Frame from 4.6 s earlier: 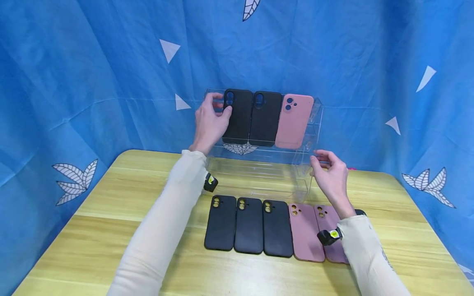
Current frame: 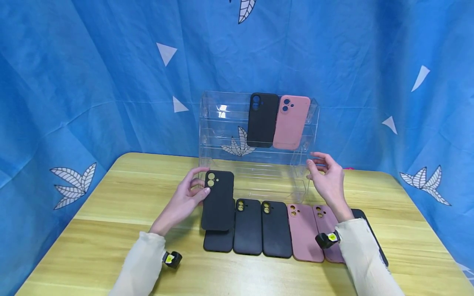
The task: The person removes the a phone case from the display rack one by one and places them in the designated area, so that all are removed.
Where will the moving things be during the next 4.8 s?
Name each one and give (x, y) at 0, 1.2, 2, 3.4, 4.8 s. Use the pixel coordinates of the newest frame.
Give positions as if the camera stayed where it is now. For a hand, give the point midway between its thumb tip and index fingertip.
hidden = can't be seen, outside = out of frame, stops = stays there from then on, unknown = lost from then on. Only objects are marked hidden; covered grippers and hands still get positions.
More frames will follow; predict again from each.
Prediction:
black phone case: (218, 201) (193, 218) (191, 223) (193, 225) (199, 232)
left hand: (211, 178) (190, 193) (191, 198) (191, 202) (218, 162)

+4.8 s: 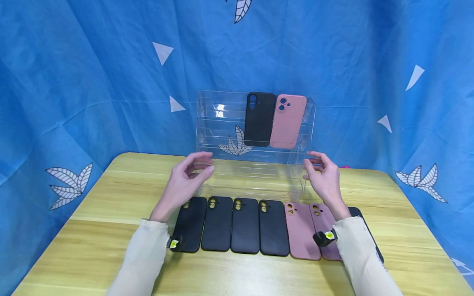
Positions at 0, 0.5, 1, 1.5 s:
left hand: (215, 161) (228, 141) (238, 128) (246, 120)

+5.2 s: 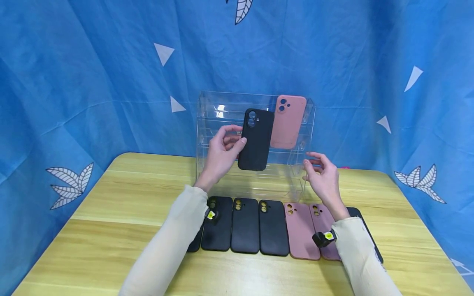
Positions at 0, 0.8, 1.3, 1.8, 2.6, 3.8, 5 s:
black phone case: (256, 140) (245, 160) (237, 167) (230, 173) (211, 180) (179, 194) (161, 213)
left hand: (245, 134) (233, 152) (225, 159) (219, 164) (202, 169) (170, 181) (157, 197)

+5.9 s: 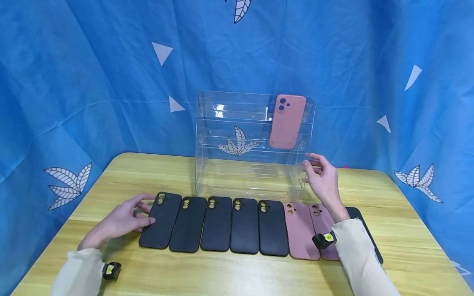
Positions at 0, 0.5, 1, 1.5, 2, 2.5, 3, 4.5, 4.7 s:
left hand: (159, 208) (158, 205) (173, 187) (193, 175) (215, 167) (235, 153) (253, 138) (275, 121) (276, 122)

